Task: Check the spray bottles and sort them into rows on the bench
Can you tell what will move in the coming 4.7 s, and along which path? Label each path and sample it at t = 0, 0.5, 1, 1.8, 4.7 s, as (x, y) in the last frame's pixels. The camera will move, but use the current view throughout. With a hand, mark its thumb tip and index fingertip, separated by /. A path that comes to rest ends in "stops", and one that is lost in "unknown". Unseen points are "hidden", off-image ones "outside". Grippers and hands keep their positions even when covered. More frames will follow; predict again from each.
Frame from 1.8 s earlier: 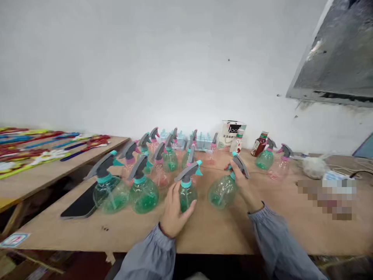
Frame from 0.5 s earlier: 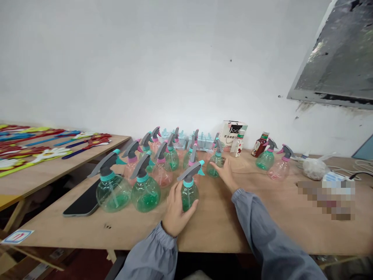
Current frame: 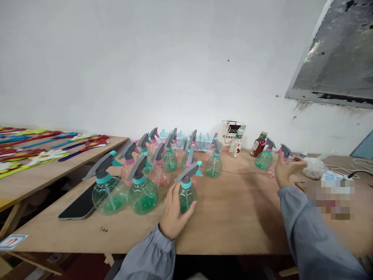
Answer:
pink spray bottle: (279, 165) (262, 175) (237, 189) (225, 192) (221, 184)

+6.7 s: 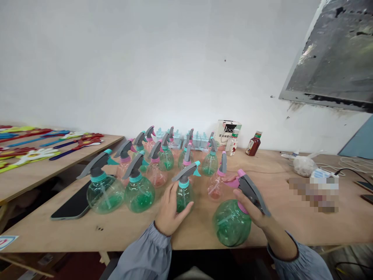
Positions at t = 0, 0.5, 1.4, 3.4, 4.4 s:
pink spray bottle: (217, 183) (217, 183) (217, 183) (221, 193) (222, 192)
green spray bottle with pink collar: (234, 218) (263, 202) (274, 168) (262, 157) (262, 157)
right hand: (232, 189)/(228, 191) (262, 179)/(261, 174) (268, 167)/(281, 167) (227, 157)/(223, 165) (230, 158)/(227, 169)

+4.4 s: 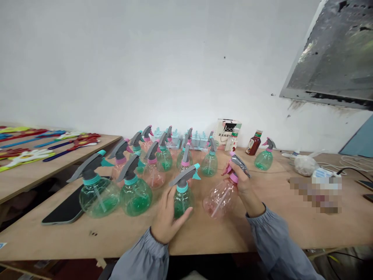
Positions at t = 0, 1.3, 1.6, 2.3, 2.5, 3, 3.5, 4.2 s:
green spray bottle with teal collar: (209, 161) (209, 161) (209, 161) (209, 161) (209, 161) (210, 166) (222, 182) (220, 187)
pink spray bottle: (221, 194) hidden (276, 165) stops

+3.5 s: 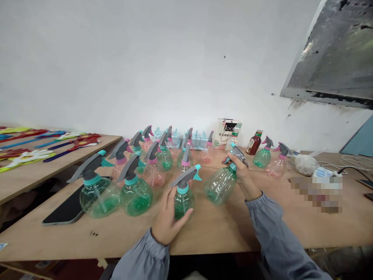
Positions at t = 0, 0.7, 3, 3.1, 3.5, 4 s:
green spray bottle with teal collar: (223, 181) (220, 186) hidden (293, 176) stops
right hand: (227, 152)/(227, 158) (221, 155)/(218, 161) unknown

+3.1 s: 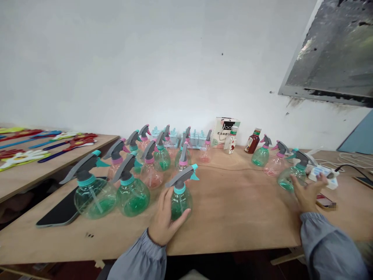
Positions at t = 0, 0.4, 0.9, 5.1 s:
pink spray bottle: (205, 150) (205, 150) (204, 151) (317, 191)

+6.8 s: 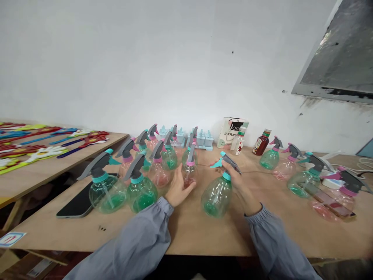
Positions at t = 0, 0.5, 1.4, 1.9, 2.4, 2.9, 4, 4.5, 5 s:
green spray bottle with teal collar: (218, 192) (216, 184) (247, 173) (247, 171) (253, 158) stops
pink spray bottle: (189, 173) (188, 172) (189, 171) (190, 172) (190, 172) (191, 174) (207, 193) (204, 195) (205, 201)
green spray bottle with teal collar: (187, 157) (187, 157) (187, 157) (187, 157) (187, 157) (187, 157) (190, 156) (189, 165) (191, 167)
left hand: (193, 181)/(182, 163) (192, 181)/(181, 166) (192, 182)/(183, 165) (193, 183)/(183, 165) (193, 183)/(184, 166) (194, 185)/(185, 167) (198, 161)/(183, 150) (195, 175)/(183, 161) (197, 176)/(186, 162)
right hand: (220, 159)/(217, 167) (226, 160)/(221, 168) (247, 155)/(249, 156) (243, 178)/(258, 166) (248, 163)/(259, 162) (251, 160)/(263, 163) (207, 169)/(203, 169) (207, 169)/(205, 173) (205, 175)/(204, 178)

